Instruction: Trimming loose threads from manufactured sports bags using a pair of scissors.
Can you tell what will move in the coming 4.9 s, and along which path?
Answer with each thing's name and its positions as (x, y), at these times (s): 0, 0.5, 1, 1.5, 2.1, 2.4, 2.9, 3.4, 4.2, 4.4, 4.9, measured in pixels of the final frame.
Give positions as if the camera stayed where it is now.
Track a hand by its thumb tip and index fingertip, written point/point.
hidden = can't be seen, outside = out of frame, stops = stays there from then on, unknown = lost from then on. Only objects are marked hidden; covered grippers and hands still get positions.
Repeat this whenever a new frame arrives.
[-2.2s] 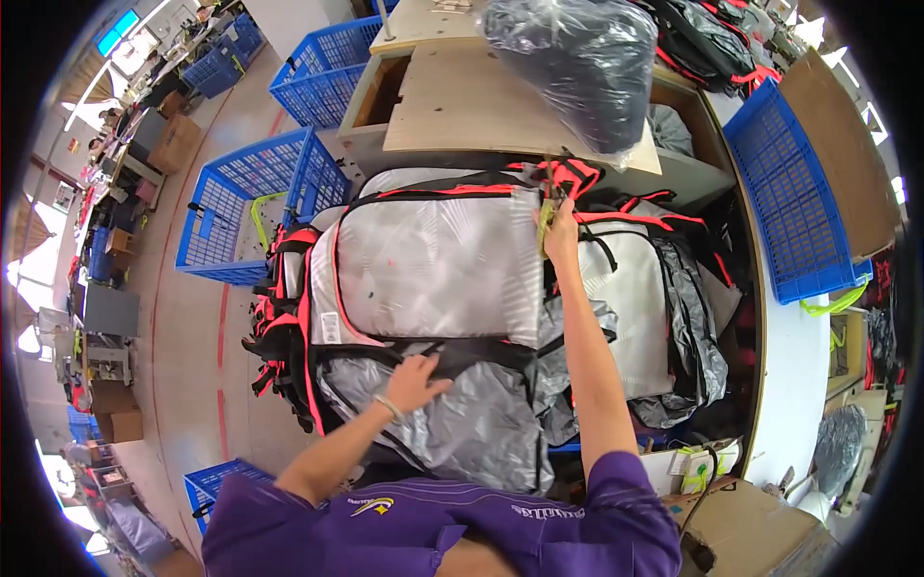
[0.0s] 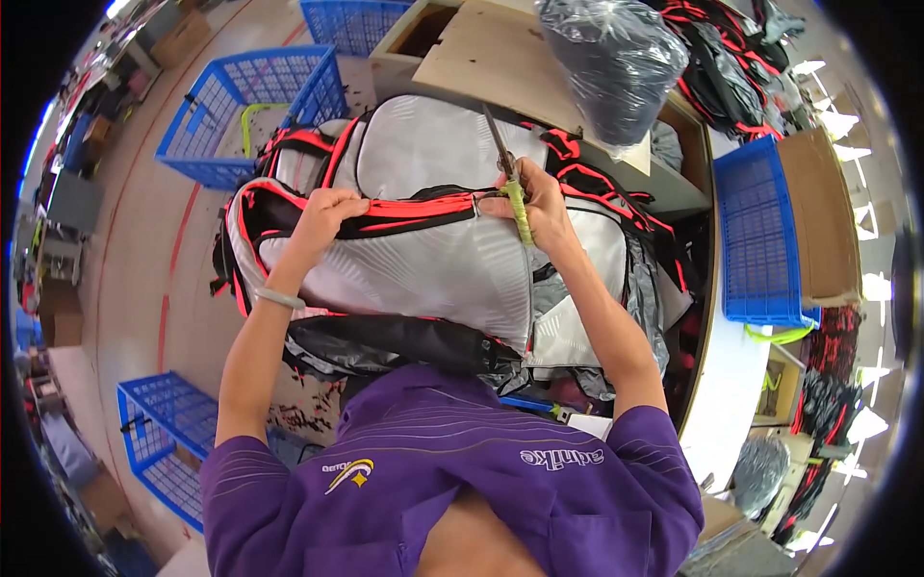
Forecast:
scissors with green-wrapped handles: (508, 173) (515, 186) (506, 196) (499, 194) (456, 188) (458, 191) (460, 185) (541, 212) (302, 192) (308, 175) (342, 169)
silver, black and red sports bag: (397, 281) (397, 288) (398, 296) (400, 295) (397, 294) (392, 296) (391, 286) (381, 280) (347, 268) (354, 267) (361, 269)
left hand: (366, 204)/(354, 220) (367, 214)/(359, 235) (365, 220)/(366, 230) (363, 223)/(367, 230) (368, 216)/(374, 221) (366, 219)/(371, 226) (364, 209)/(366, 203) (292, 181)/(288, 185) (286, 196)/(296, 197) (298, 199)/(306, 200) (299, 220)/(302, 213)
right hand: (483, 206)/(507, 190) (520, 223)/(526, 166) (513, 231)/(532, 187) (507, 230)/(525, 179) (466, 232)/(477, 172) (467, 234)/(486, 179) (448, 216)/(478, 181) (515, 229)/(537, 203) (311, 185)/(306, 164) (312, 183)/(318, 158) (340, 206)/(347, 166)

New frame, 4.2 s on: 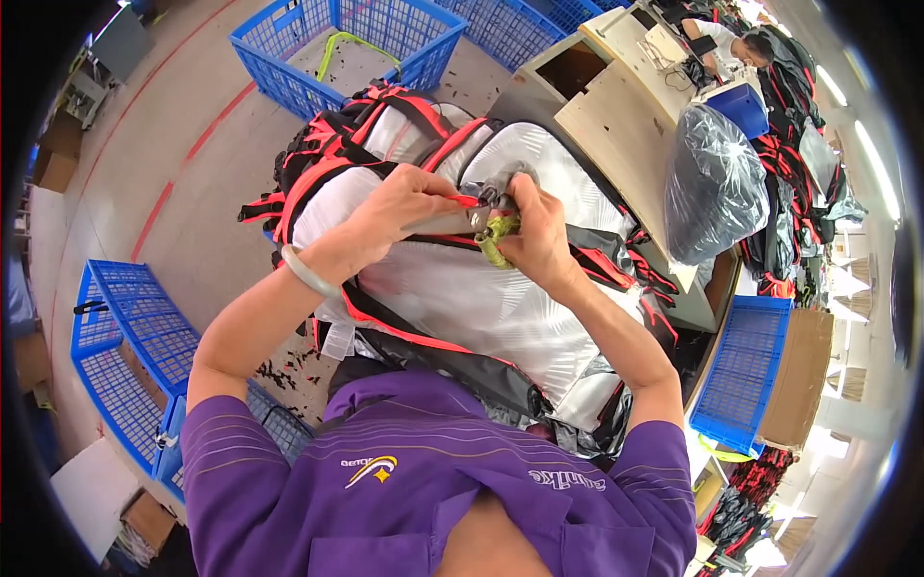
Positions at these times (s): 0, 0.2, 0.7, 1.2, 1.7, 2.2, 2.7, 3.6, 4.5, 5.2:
scissors with green-wrapped handles: (487, 221) (499, 206) (530, 219) (546, 230) (539, 232) (604, 214) (568, 382) (655, 297) (612, 293) (602, 309)
silver, black and red sports bag: (462, 296) (473, 296) (489, 301) (493, 308) (497, 298) (482, 295) (475, 277) (501, 272) (490, 275) (487, 278)
left hand: (461, 210)/(464, 213) (473, 221)/(470, 221) (469, 247)/(469, 238) (471, 246)/(455, 201) (474, 241)/(454, 192) (457, 193)/(449, 159) (485, 332)/(474, 320) (480, 278)/(482, 271) (489, 292)/(492, 284) (490, 297)/(496, 280)
right hand: (495, 217)/(512, 200) (496, 215)/(521, 198) (516, 256)/(532, 217) (545, 271)/(555, 216) (541, 273)/(560, 228) (572, 225)/(602, 212) (554, 376)/(562, 380) (600, 297)/(634, 289) (613, 324)/(639, 282) (603, 334)/(633, 307)

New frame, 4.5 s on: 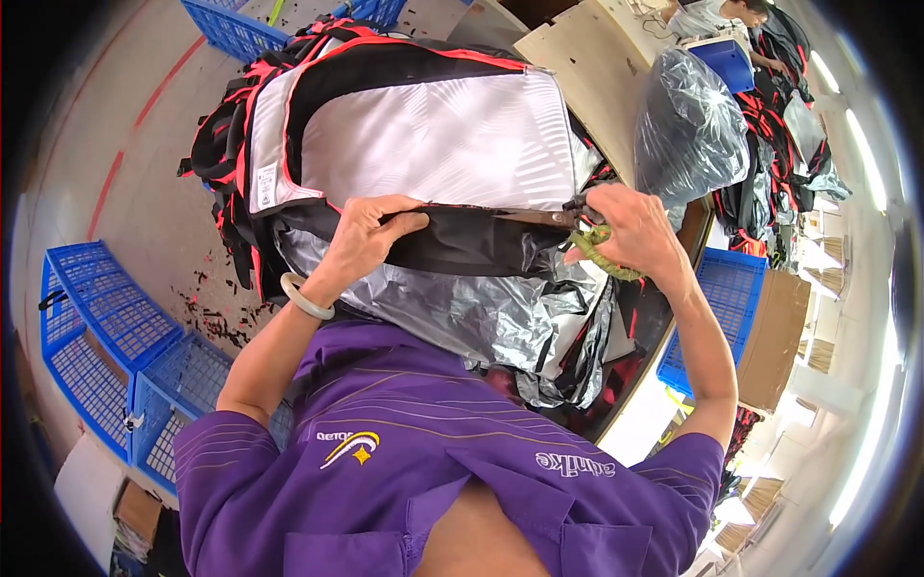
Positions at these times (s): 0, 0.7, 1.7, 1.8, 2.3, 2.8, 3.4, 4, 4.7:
scissors with green-wrapped handles: (572, 225) (560, 243) (496, 210) (496, 210) (494, 185) (492, 217) (472, 204) (461, 211) (443, 214)
silver, black and red sports bag: (426, 202) (416, 208) (423, 215) (423, 215) (410, 197) (411, 202) (408, 208) stops
left hand: (424, 222)/(429, 213) (425, 228)/(433, 208) (416, 237)/(389, 240) (417, 237)/(389, 238) (333, 205)/(328, 185) (393, 244)/(378, 222) (390, 223)/(361, 226) (391, 225)/(361, 229) (389, 237)/(354, 191)
right hand: (573, 260)/(603, 214) (562, 272)/(597, 242) (504, 250)/(523, 198) (501, 252)/(528, 205) (477, 212)/(498, 189) (462, 241)/(479, 211) (467, 231)/(489, 191) (467, 246)/(484, 206) (451, 254)/(466, 205)

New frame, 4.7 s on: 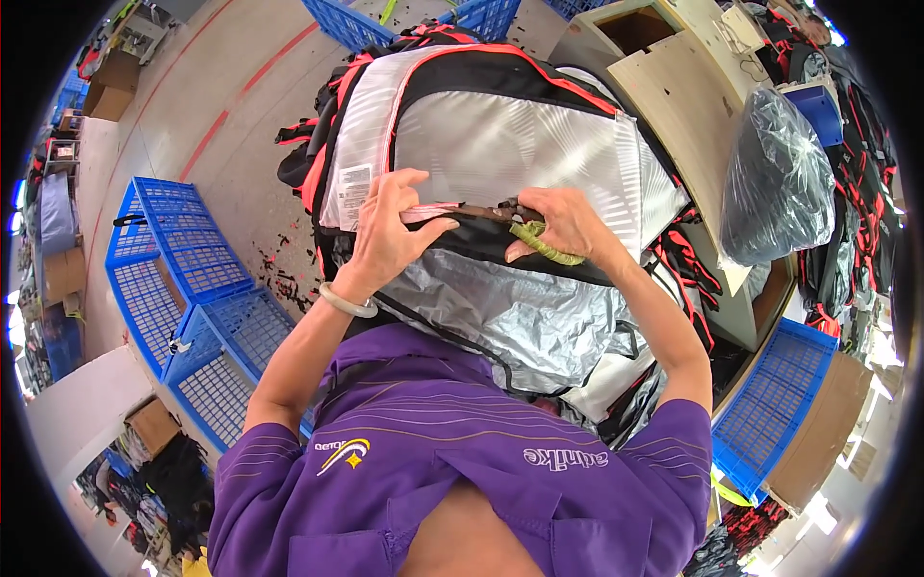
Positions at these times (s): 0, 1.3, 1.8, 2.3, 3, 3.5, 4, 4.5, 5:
scissors with green-wrapped handles: (510, 218) (664, 84) (778, 571) (621, 511) (672, 220) (657, 224) (569, 385) (660, 491) (661, 386)
silver, black and red sports bag: (484, 213) (509, 226) (761, 454) (692, 463) (663, 490) stops
silver, black and red sports bag: hidden (679, 267) (679, 267) (679, 267) (593, 205) (570, 208) (614, 273) (550, 209) (510, 376)
left hand: (449, 228)/(421, 177) (401, 184)/(398, 118) unknown
right hand: (510, 259)/(534, 214) (611, 100)/(651, 110) unknown

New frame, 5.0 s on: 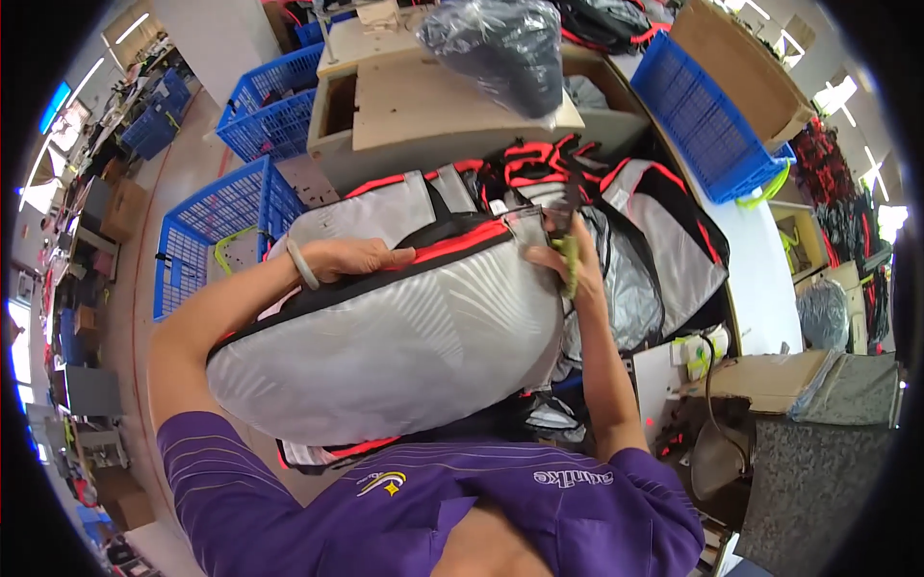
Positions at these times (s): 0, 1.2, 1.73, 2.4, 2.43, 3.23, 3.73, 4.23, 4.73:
scissors with green-wrapped handles: (570, 231) (536, 201) (510, 194) (514, 241) (516, 243) (366, 164) (382, 168) (374, 171) (455, 186)
silver, black and red sports bag: (397, 332) (446, 323) (432, 320) (420, 340) (421, 342) (365, 306) (368, 310) (392, 296) (375, 288)
left hand: (414, 257)/(393, 292) (397, 258)/(392, 261) (419, 250)/(415, 257) (368, 337)/(375, 312) (371, 334)/(375, 312) (336, 238)/(320, 217) (336, 234)/(331, 228) (359, 241)/(367, 254) (351, 247)/(356, 255)
right hand: (529, 252)/(548, 223) (514, 234)/(530, 210) (517, 231)/(514, 173) (526, 258)/(520, 226) (528, 260)/(521, 229) (365, 211)/(375, 176) (385, 224)/(397, 189) (383, 222)/(384, 198) (476, 224)/(463, 168)

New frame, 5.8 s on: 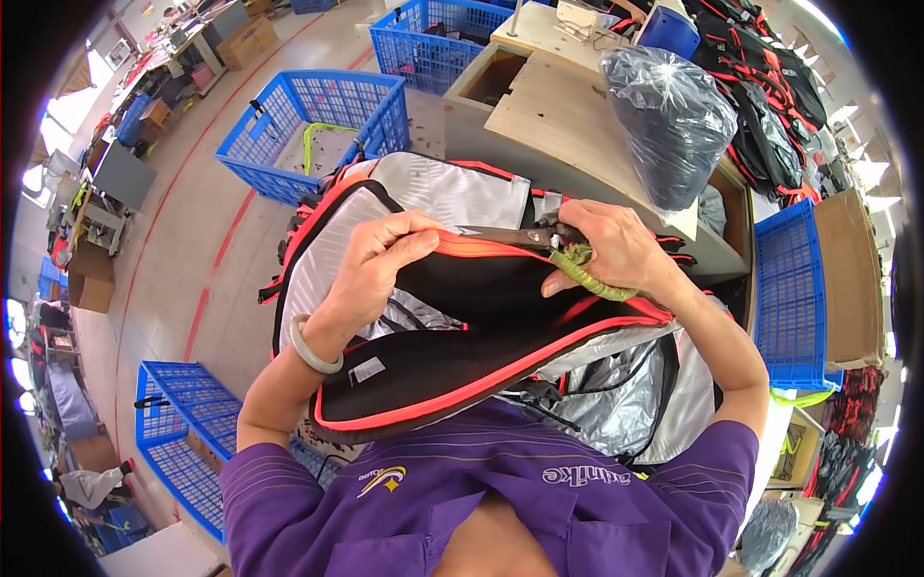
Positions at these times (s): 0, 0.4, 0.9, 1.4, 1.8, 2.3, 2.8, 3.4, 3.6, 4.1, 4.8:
scissors with green-wrapped handles: (553, 244) (539, 246) (714, 240) (583, 287) (562, 288) (755, 434) (645, 328) (641, 270) (633, 238) (596, 234) (577, 231)
silver, black and red sports bag: (445, 310) (446, 311) (445, 293) (468, 287) (447, 288) (447, 371) (462, 321) (430, 306) (422, 299) stops
left hand: (435, 239)/(445, 244) (435, 241)/(444, 247) (357, 147)/(364, 147) (444, 274)/(431, 283) (443, 329)/(435, 333) (385, 345)/(374, 326) (440, 306)/(441, 297) (419, 300)/(412, 297) (404, 252)/(399, 241) (419, 247)/(415, 235) (431, 250)/(429, 239)
right hand: (545, 292)/(574, 234) (534, 292)/(570, 241) (684, 238)/(690, 247) (569, 304)/(567, 307) (536, 310)/(553, 296) (654, 368)/(708, 349) (585, 307)/(623, 314) (562, 248)/(608, 257) (569, 247)/(604, 248) (600, 273)/(634, 207) (586, 276)/(607, 205)

